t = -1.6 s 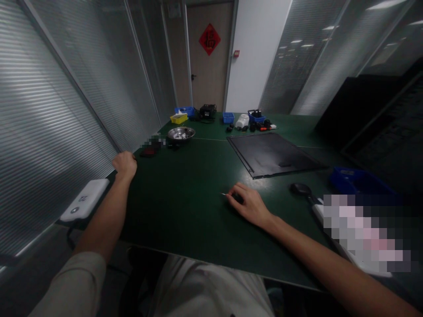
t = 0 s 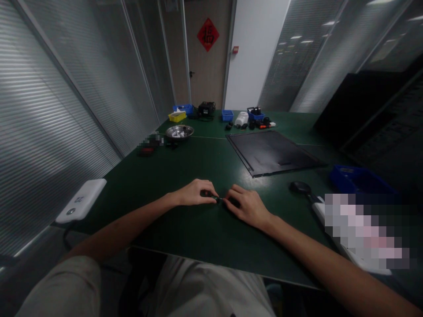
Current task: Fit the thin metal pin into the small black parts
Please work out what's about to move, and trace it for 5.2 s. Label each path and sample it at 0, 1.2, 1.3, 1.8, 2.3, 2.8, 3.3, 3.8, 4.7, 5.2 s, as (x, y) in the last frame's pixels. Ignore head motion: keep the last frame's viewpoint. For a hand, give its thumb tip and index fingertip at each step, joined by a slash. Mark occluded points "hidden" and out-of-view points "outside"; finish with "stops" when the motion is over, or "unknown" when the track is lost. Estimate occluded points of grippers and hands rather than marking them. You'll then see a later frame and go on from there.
left hand: (216, 204)/(220, 199) (220, 204)/(223, 198) (219, 204)/(223, 198) (220, 203)/(223, 199) (220, 202)/(222, 202) (217, 190)/(222, 189) (215, 197)/(223, 196) (215, 202)/(222, 199) unknown

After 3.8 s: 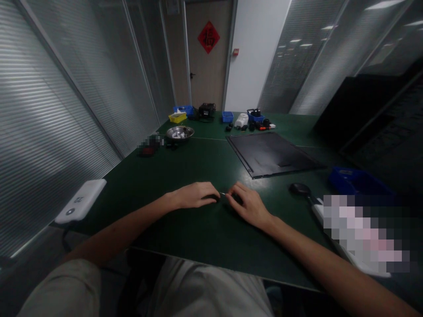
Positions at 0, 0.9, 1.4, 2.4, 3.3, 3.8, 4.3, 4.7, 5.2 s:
small black part: hidden hidden hidden (128, 158) (128, 160) (165, 156) (211, 200) stops

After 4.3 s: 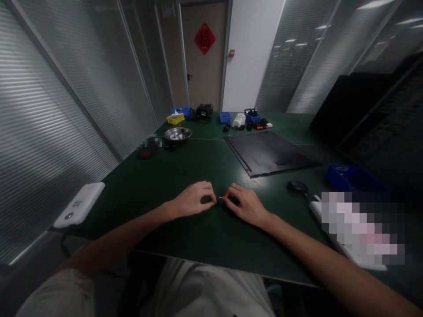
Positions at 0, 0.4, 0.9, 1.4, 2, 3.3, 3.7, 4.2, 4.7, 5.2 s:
small black part: (210, 200) (212, 200) (212, 200) (212, 200) (211, 201) (212, 196) (181, 164) hidden hidden hidden
left hand: (215, 205)/(216, 204) (216, 207)/(219, 202) (216, 205)/(219, 201) (217, 206)/(219, 202) (218, 205)/(224, 202) (215, 201)/(219, 198) (179, 166)/(183, 163) (156, 156)/(158, 153) stops

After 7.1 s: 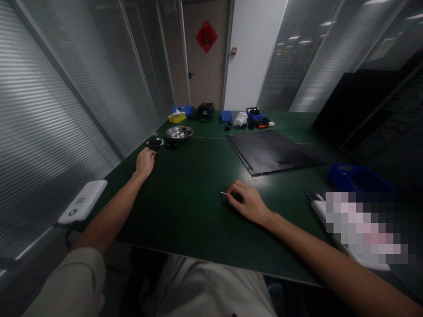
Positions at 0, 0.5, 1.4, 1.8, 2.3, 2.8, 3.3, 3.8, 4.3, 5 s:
small black part: (155, 154) (154, 154) (213, 195) stops
left hand: (155, 155)/(157, 154) (154, 155)/(156, 154) (218, 204)/(220, 198) (217, 202)/(221, 197) (218, 201)/(218, 197) stops

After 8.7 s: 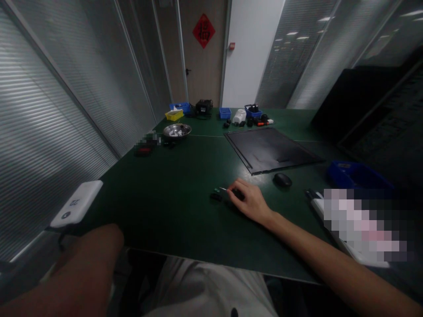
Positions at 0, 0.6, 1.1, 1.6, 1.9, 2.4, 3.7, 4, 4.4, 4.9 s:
small black part: (216, 195) (216, 195) (216, 198) (218, 194) (202, 178) (140, 157) hidden hidden hidden hidden

